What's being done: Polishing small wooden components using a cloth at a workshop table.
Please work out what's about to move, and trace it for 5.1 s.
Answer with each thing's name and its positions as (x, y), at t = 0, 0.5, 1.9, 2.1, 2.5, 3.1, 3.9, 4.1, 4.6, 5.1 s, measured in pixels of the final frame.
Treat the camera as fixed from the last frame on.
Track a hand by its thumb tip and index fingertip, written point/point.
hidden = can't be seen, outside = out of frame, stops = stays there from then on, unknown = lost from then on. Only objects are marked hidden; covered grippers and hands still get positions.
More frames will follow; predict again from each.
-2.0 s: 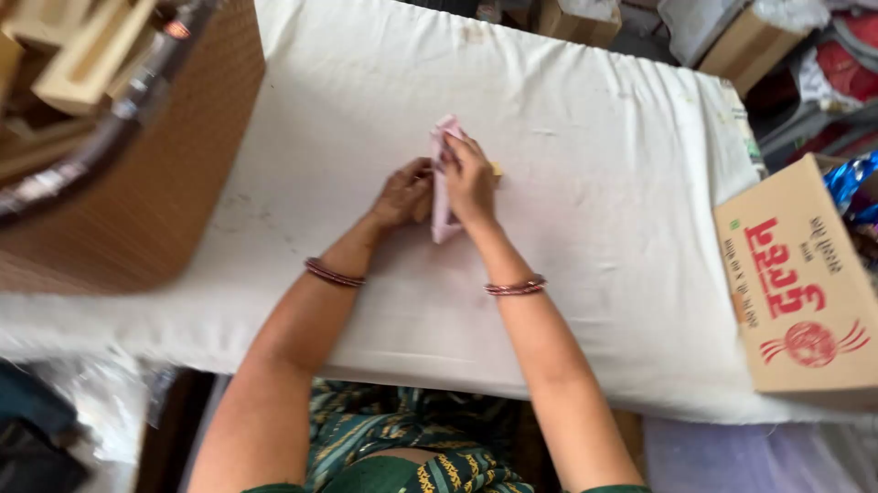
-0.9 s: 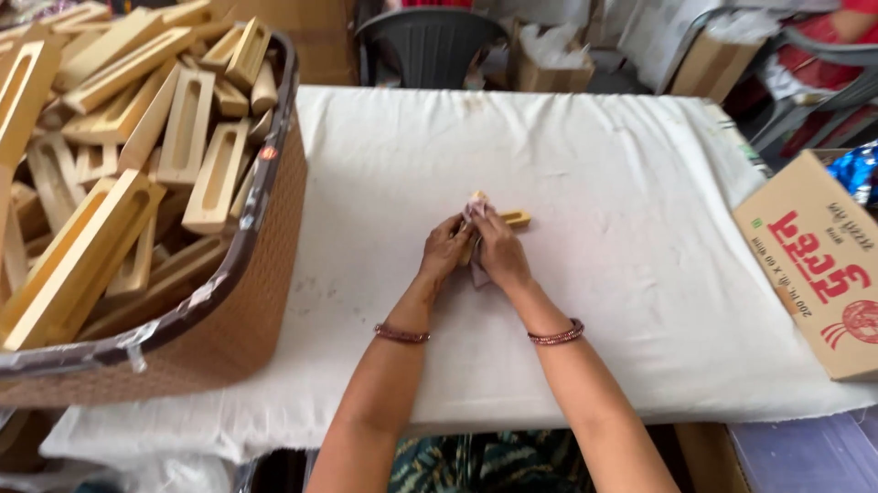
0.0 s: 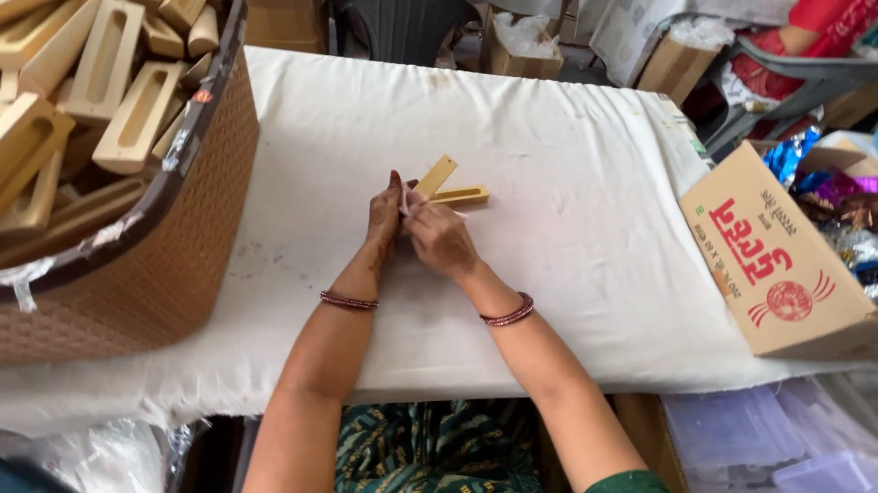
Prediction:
pink cloth: (409, 204) (450, 182) (451, 238) (451, 238) (443, 247) (488, 192) (442, 221) (466, 206) (450, 223) (458, 220)
slotted wooden block: (427, 188) (428, 182) (453, 191) (435, 200) (397, 195) (435, 188) (449, 198) (454, 201) (439, 190) (429, 235)
left hand: (394, 172)/(419, 188) (421, 180)/(415, 179) (453, 205)/(450, 179) (435, 215)/(428, 191) (390, 206)/(386, 191) (417, 184)/(428, 184) (426, 194)/(442, 198) (446, 203)/(451, 201) (426, 194)/(433, 191) (433, 202)/(444, 210)
right hand: (411, 220)/(405, 218) (454, 172)/(447, 157) (463, 292)/(456, 261) (459, 281)/(449, 252) (430, 231)/(421, 210) (417, 208)/(417, 158) (426, 207)/(436, 168) (481, 174)/(483, 166) (449, 200)/(454, 184) (437, 206)/(447, 182)

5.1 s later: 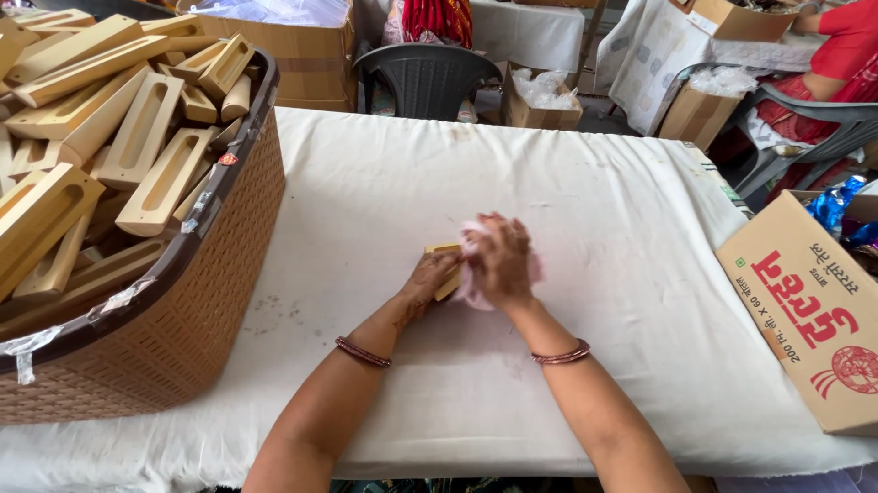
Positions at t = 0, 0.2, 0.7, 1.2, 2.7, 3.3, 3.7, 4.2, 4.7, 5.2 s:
pink cloth: (480, 267) (502, 260) (469, 257) (507, 282) (494, 273) (474, 257) (460, 258) (475, 272) (499, 269) (501, 277)
slotted wooden block: (451, 281) (468, 271) (449, 264) (463, 244) (468, 266) (450, 268) (455, 239) (452, 259) (456, 229) (446, 225)
left hand: (455, 250)/(466, 257) (477, 273)/(476, 261) (456, 247)/(466, 245) (441, 240)/(459, 247) (464, 256)/(471, 256) (435, 235)/(462, 247) (447, 244)/(450, 242) (467, 259)/(453, 253) (440, 235)/(457, 251) (424, 226)/(450, 230)
right hand: (459, 254)/(469, 231) (514, 221)/(500, 231) (450, 261)/(470, 218) (437, 283)/(437, 248) (492, 239)/(501, 217) (453, 265)/(462, 224) (449, 269)/(449, 250) (475, 239)/(478, 220) (440, 264)/(443, 226) (433, 280)/(432, 237)

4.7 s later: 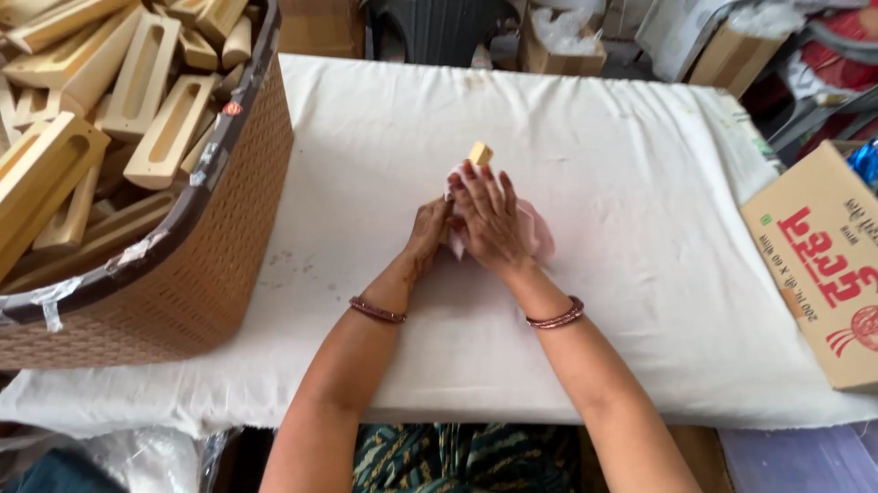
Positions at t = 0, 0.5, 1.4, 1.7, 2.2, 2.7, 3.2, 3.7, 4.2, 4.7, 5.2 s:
pink cloth: (510, 223) (513, 232) (474, 186) (479, 182) (497, 230) (484, 207) (441, 215) (442, 228) (488, 216) (480, 213) (467, 204)
slotted wooden block: (466, 182) (456, 178) (469, 188) (462, 191) (475, 200) (462, 229) (455, 186) (445, 181) (460, 195) (465, 218) (451, 229)
slotted wooden block: (503, 208) (503, 208) (503, 208) (503, 208) (503, 208) (503, 208) (503, 208) (503, 208) (503, 208) (472, 208) (445, 231)
left hand: (450, 189)/(467, 205) (433, 179)/(460, 183) (446, 188)/(461, 188) (458, 193)/(458, 188) (478, 217)/(466, 201) (457, 200)/(467, 198) (436, 187)/(449, 179) (421, 179)/(448, 181) (466, 217)/(453, 184) (453, 212)/(456, 193) (464, 235)/(437, 173)
right hand: (449, 218)/(452, 178) (441, 235)/(440, 190) (471, 209)/(464, 169) (487, 196)/(475, 179) (507, 190)/(508, 170) (472, 202)/(486, 159) (431, 246)/(435, 192) (427, 249)/(424, 212) (501, 195)/(499, 169) (501, 210)/(483, 203) (467, 213)/(474, 189)

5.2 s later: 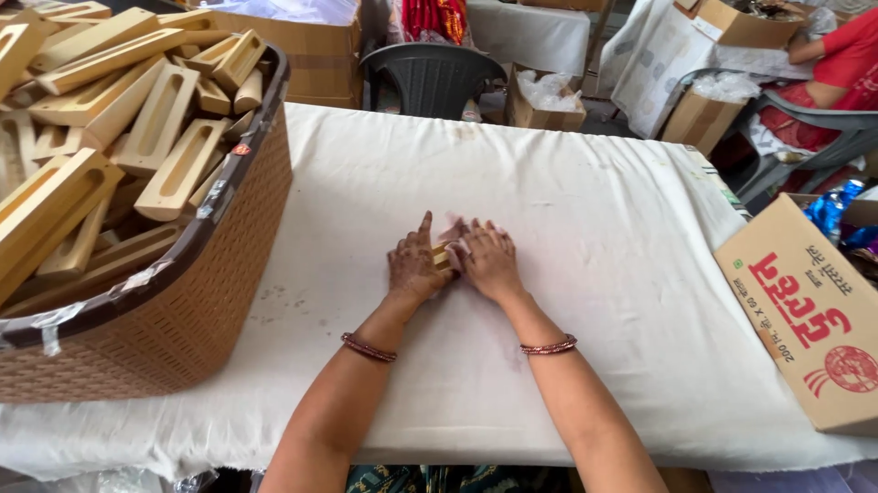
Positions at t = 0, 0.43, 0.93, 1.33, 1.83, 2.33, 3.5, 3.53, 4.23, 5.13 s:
pink cloth: (460, 240) (454, 251) (451, 235) (485, 227) (494, 239) (488, 228) (495, 233) (498, 230) (504, 234) (495, 251)
slotted wooden block: (444, 263) (475, 249) (478, 250) (457, 259) (466, 257) (458, 257) (458, 258) (460, 257) (460, 258) (443, 261)
slotted wooden block: (442, 251) (474, 233) (487, 238) (458, 249) (478, 250) (486, 247) (478, 247) (480, 246) (490, 243) (470, 248)
right hand: (460, 248)/(467, 226) (461, 264)/(441, 254) (443, 265)/(437, 249) (466, 252)/(468, 236) (508, 241)/(502, 237) (469, 249)/(478, 227) (464, 254)/(464, 232) (472, 253)/(475, 231) (464, 253)/(483, 223) (437, 264)/(436, 245)

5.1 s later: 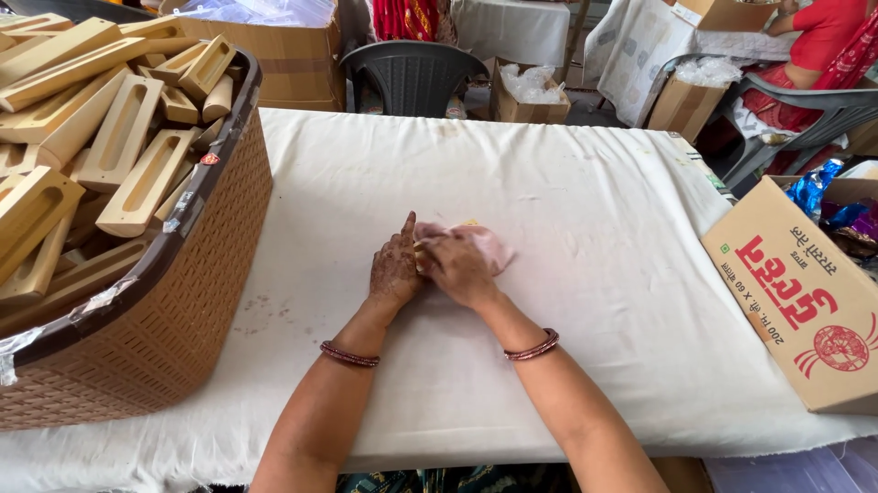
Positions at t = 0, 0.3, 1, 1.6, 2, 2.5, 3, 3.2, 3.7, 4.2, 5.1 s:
pink cloth: (476, 245) (486, 235) (482, 244) (445, 257) (463, 253) (453, 254) (482, 239) (477, 232) (497, 229) (480, 229) (468, 241)
slotted wooden block: (425, 259) (435, 253) (425, 253) (462, 239) (424, 256) (425, 252) (448, 245) (438, 249) (457, 242) (456, 252) (449, 254)
slotted wooden block: (424, 246) (433, 241) (425, 241) (456, 226) (420, 244) (424, 240) (444, 232) (435, 235) (452, 229) (452, 238) hidden
left hand: (434, 264)/(411, 209) (439, 269)/(409, 210) (436, 263)/(403, 208) (414, 252)/(406, 207) (437, 257)/(401, 205) (430, 259)/(401, 206) (441, 265)/(416, 212) (440, 258)/(424, 238) (438, 259)/(426, 240) (437, 264)/(431, 244) (443, 253)/(429, 244)
right hand: (419, 262)/(417, 243) (443, 255)/(453, 221) (433, 244)/(435, 237) (420, 258)/(413, 247) (451, 245)/(445, 230) (458, 237)/(462, 226) (496, 230)/(485, 218) (459, 223)/(454, 214) (515, 225)/(506, 210) (486, 231)/(479, 215) (466, 235)/(467, 220)

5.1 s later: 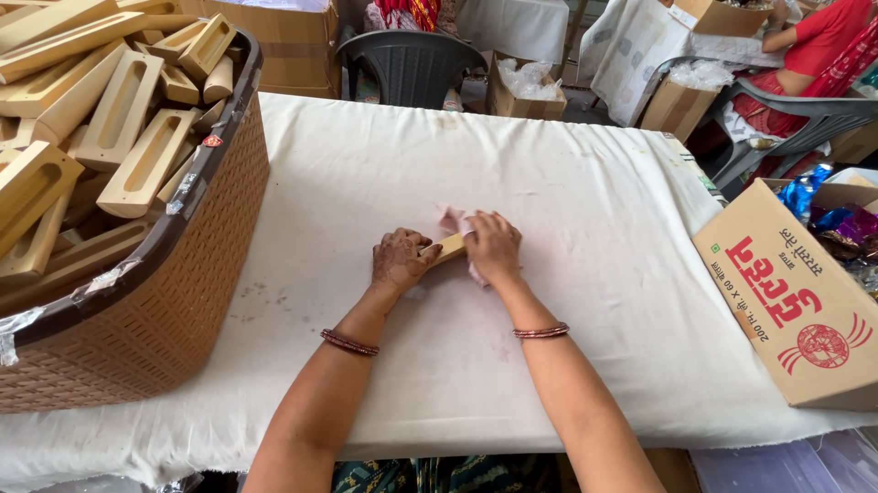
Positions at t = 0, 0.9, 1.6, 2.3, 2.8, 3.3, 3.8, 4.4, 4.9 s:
pink cloth: (466, 237) (498, 238) (496, 243) (448, 234) (485, 236) (470, 233) (467, 224) (420, 237) (423, 228)
slotted wooden block: (447, 249) (464, 261) (464, 263) (457, 256) (452, 251) (428, 255) (430, 250) (414, 271) (460, 241)
slotted wooden block: hidden (459, 239) (463, 239) (455, 240) (450, 240) (426, 247) (429, 241) (408, 258) (461, 230)
left hand: (441, 248)/(427, 239) (437, 254)/(428, 209) (432, 254)/(430, 240) (437, 265)/(433, 236) (440, 264)/(434, 232) (422, 276)/(412, 218) (431, 266)/(413, 211) (401, 227)/(394, 213) (421, 264)/(413, 209)
right hand: (464, 231)/(465, 216) (511, 230)/(509, 220) (501, 230)/(501, 224) (448, 246)/(444, 223) (486, 224)/(493, 215) (476, 233)/(475, 221) (452, 233)/(447, 229) (440, 222)/(443, 200) (415, 252)/(410, 225)

